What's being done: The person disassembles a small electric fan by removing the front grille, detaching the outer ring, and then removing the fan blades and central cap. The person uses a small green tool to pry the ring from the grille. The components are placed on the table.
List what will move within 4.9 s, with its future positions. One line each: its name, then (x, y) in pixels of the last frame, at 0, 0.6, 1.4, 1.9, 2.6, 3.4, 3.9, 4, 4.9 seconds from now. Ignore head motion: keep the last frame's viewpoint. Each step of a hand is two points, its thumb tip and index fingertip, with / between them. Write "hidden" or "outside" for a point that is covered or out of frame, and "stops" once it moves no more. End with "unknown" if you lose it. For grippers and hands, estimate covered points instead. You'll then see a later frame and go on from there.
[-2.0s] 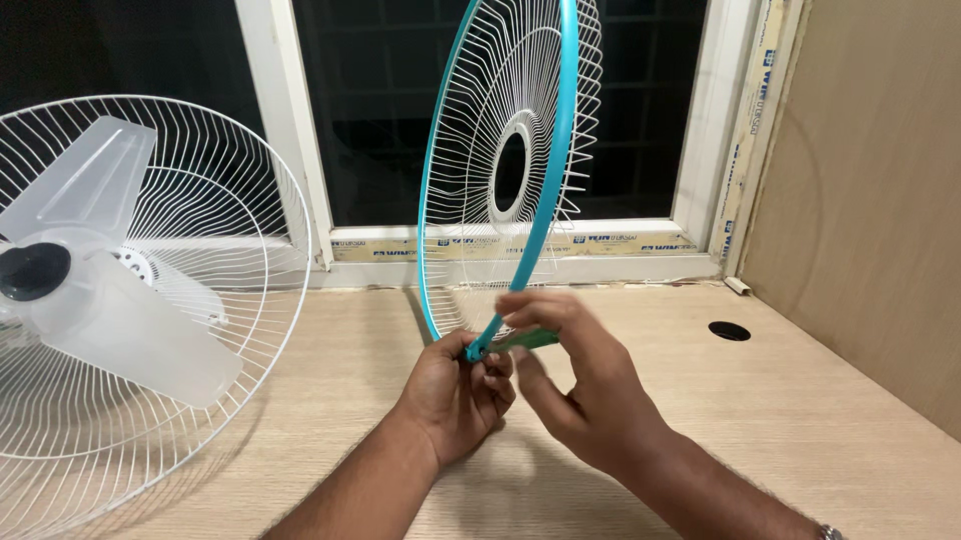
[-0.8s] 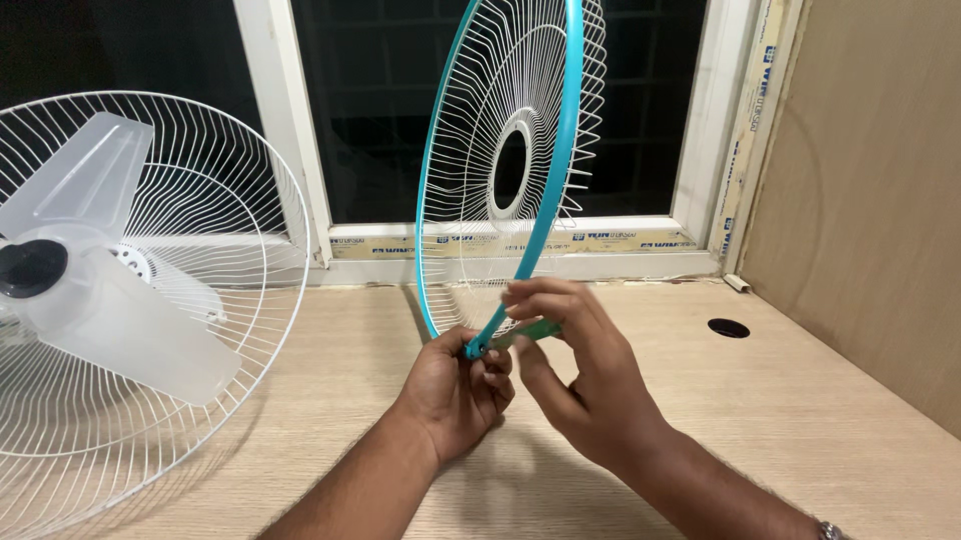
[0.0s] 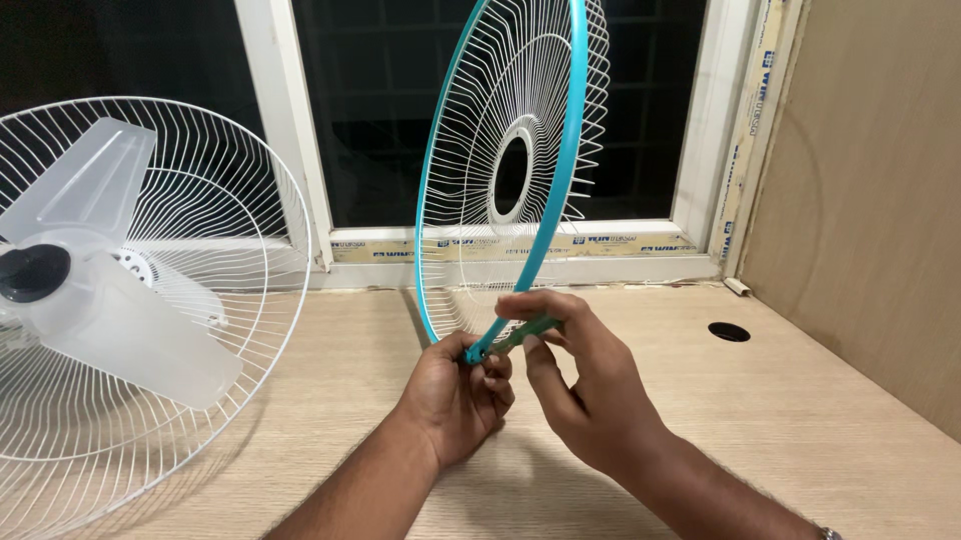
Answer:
white wire front fan grille: (510, 174) (511, 174) (510, 177) (521, 221) (519, 218) (523, 216) (525, 215) (525, 219) (567, 317)
teal plastic outer ring: (572, 127) (570, 127) (577, 129) (579, 68) (554, 79) (564, 76) (570, 70) (575, 79) (572, 88)
small green screwdriver: (522, 333) (532, 329) (531, 329) (548, 362) (565, 372) (580, 380) (689, 342) (670, 351) (591, 357)
tiny metal nut: hidden hidden hidden (563, 534) (554, 466) (547, 414) (636, 392) (636, 392) hidden
left hand: (480, 338)/(488, 352) (481, 340)/(496, 347) (479, 339)/(501, 344) (476, 356)/(497, 357) (478, 350)/(494, 353) (478, 348)/(484, 351) (484, 342)/(485, 345) (488, 344)/(476, 337) (484, 332)/(486, 389)
right hand: (525, 348)/(520, 304) (522, 339)/(520, 299) (515, 346)/(518, 301) (515, 396)/(520, 367) outside (563, 400)/(560, 384) (640, 354)/(645, 358) (618, 377)/(624, 376) (558, 368)/(559, 354)

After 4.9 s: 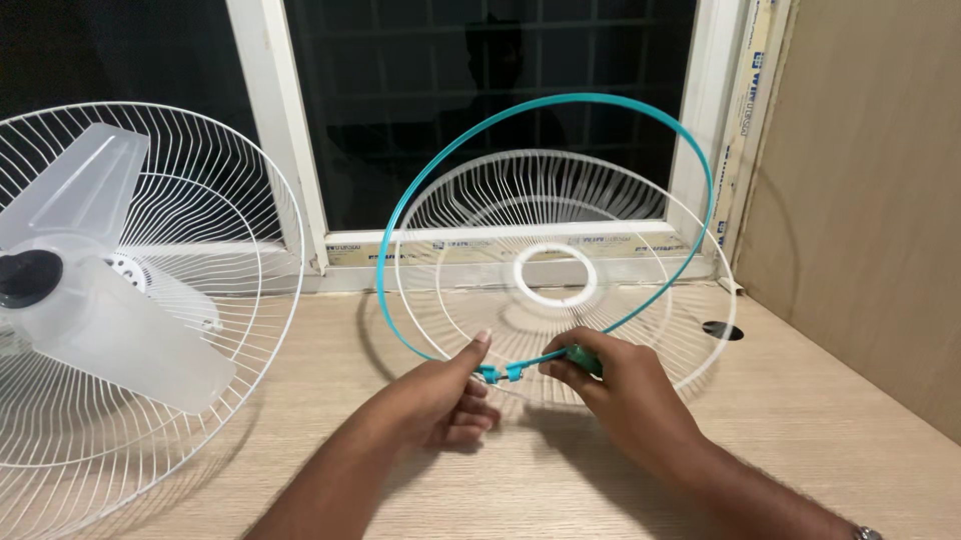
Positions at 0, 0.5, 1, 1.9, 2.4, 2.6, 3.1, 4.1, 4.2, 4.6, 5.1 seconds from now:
teal plastic outer ring: (563, 98) (503, 120) (547, 118) (506, 199) (462, 232) (454, 232) (450, 232) (436, 233) (435, 233) (425, 234) (416, 239)
small green screwdriver: (586, 360) (590, 349) (603, 344) (603, 325) (599, 323) (608, 326) (611, 331) (616, 335) (615, 335) (607, 348) (774, 242)
small metal screw: (502, 375) (511, 354) (523, 353) (562, 348) (562, 346) (561, 343) (565, 350) hidden hidden hidden hidden
left hand: (480, 337)/(483, 393) (491, 363)/(451, 385) (508, 375)/(521, 338) (539, 362)/(554, 366) (559, 361)/(552, 355) (553, 358)/(554, 357) (558, 361)/(557, 358) (569, 355)/(564, 345) (565, 352)/(566, 344) (567, 361)/(558, 326) (548, 361)/(542, 343)
right hand: (553, 372)/(554, 357) (561, 361)/(557, 356) (572, 349)/(568, 332) (591, 329)/(578, 317) (587, 326)/(577, 313) (587, 328)/(578, 318) (589, 336)/(579, 326) (593, 340)/(582, 323) (591, 340)/(578, 318) (580, 355)/(567, 329) (738, 252)/(735, 233)

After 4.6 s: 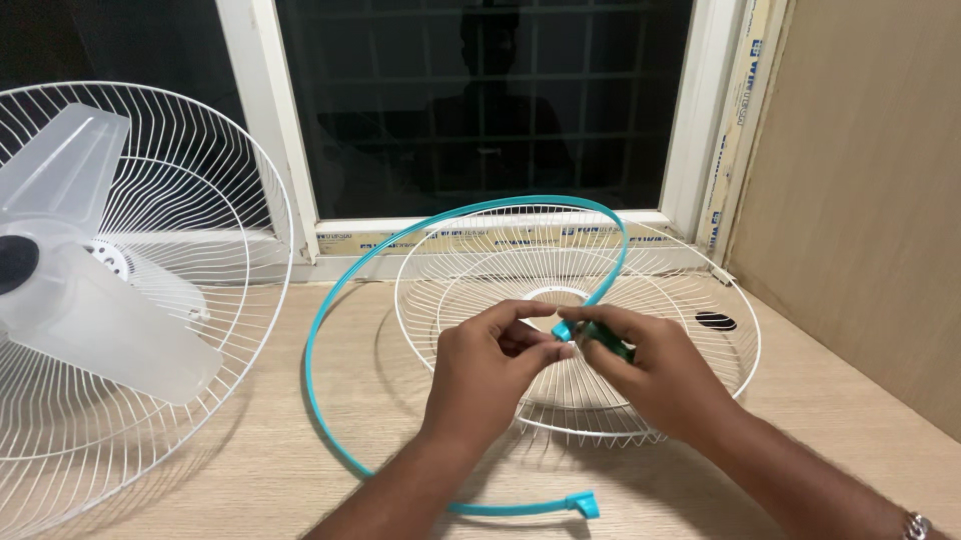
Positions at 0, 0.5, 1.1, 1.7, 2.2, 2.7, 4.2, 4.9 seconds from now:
teal plastic outer ring: (423, 224) (415, 229) (373, 233) (305, 246) (309, 243) (301, 245) (325, 248) (315, 259)
small green screwdriver: (607, 337) (779, 232) (814, 417) (792, 407) stops
left hand: (566, 351)/(557, 316) (547, 351)/(541, 333) (496, 362)/(487, 345) (462, 349)/(449, 333) (467, 350)/(453, 336) (476, 342)/(462, 325) (520, 339)/(516, 333) (549, 331)/(534, 328)
right hand: (579, 346)/(567, 320) (740, 242)/(737, 223) (755, 382)/(761, 358) (632, 398)/(645, 402) (650, 396)/(643, 386) (777, 305)/(780, 306) (550, 310)/(582, 321) (566, 295)/(597, 302)

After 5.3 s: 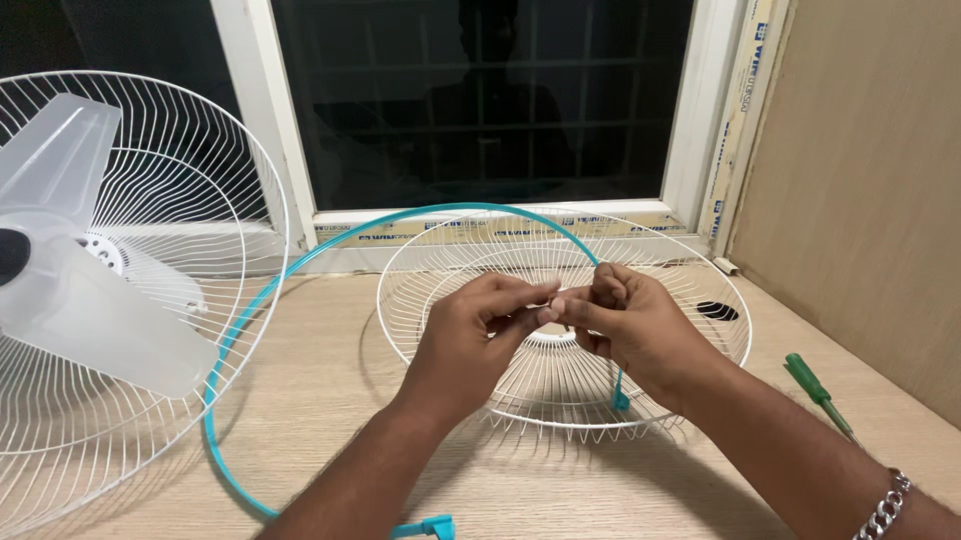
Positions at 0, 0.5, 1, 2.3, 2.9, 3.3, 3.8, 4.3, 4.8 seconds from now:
left hand: (550, 317)/(558, 290) (537, 323)/(540, 314) (541, 321)/(539, 311) (531, 294)/(532, 275) (547, 306)/(551, 296) (555, 314)/(555, 296) (554, 309)/(546, 301) (549, 304)/(537, 304) (544, 298)/(536, 292)
right hand: (567, 299)/(617, 300) (562, 315)/(603, 315) (558, 295)/(601, 304) (573, 282)/(600, 289) (543, 315)/(549, 316) (546, 326)/(546, 319) (547, 322)/(539, 309) (545, 325)/(533, 307) (543, 319)/(530, 296)

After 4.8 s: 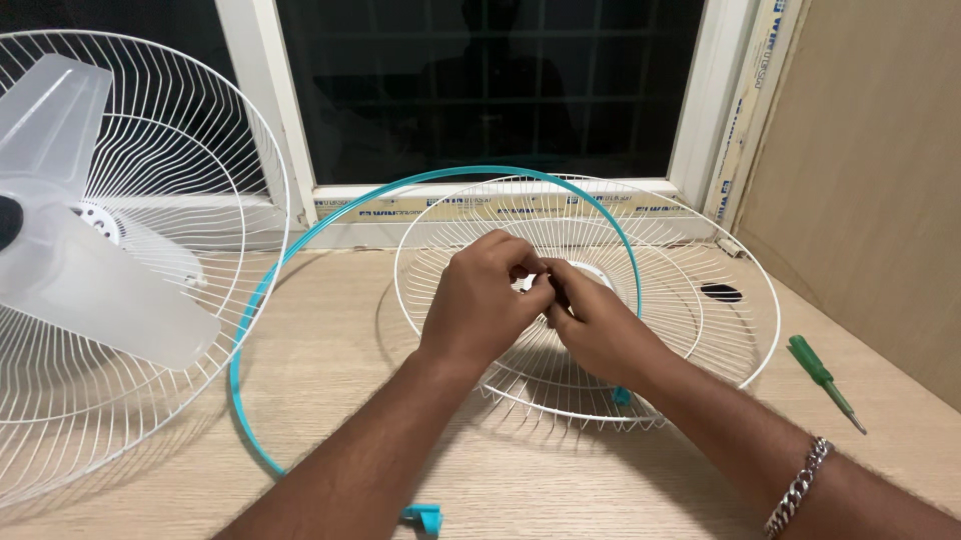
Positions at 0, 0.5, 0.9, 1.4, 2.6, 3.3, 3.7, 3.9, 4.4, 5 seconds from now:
small metal screw: hidden hidden hidden hidden hidden (550, 240) (537, 260) (538, 258) stops
left hand: (545, 277)/(538, 270) (543, 273)/(534, 263) (539, 280)/(530, 268) (520, 251)/(517, 247) (576, 359)/(553, 357) (540, 248)/(539, 251) (528, 251)/(526, 233) stops
right hand: (544, 298)/(531, 275) (538, 296)/(530, 263) (542, 305)/(531, 254) (569, 275)/(553, 250) (584, 281)/(575, 275) (563, 250)/(554, 241) (549, 263)/(540, 258) (550, 265)/(543, 257) (554, 254)/(550, 251) (550, 262)/(544, 260)

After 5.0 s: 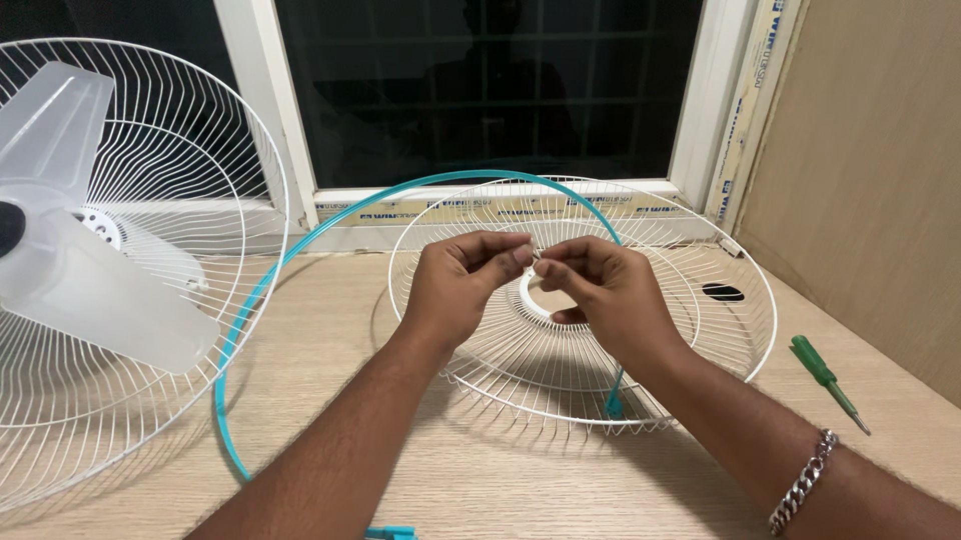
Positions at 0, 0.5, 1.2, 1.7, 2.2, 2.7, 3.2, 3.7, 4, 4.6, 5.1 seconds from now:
left hand: (524, 254)/(528, 243) (528, 253)/(533, 239) (540, 261)/(528, 217) (537, 253)/(538, 251) (528, 256)/(534, 255) (536, 257)/(541, 253) (539, 266)/(537, 251) (542, 268)/(542, 252) (542, 272)/(542, 255) stops
right hand: (548, 266)/(543, 264) (550, 261)/(538, 267) (551, 267)/(539, 292) (549, 266)/(536, 277) (550, 265)/(544, 256) (559, 260)/(552, 276) (564, 265)/(555, 263) (569, 256)/(556, 280) stops

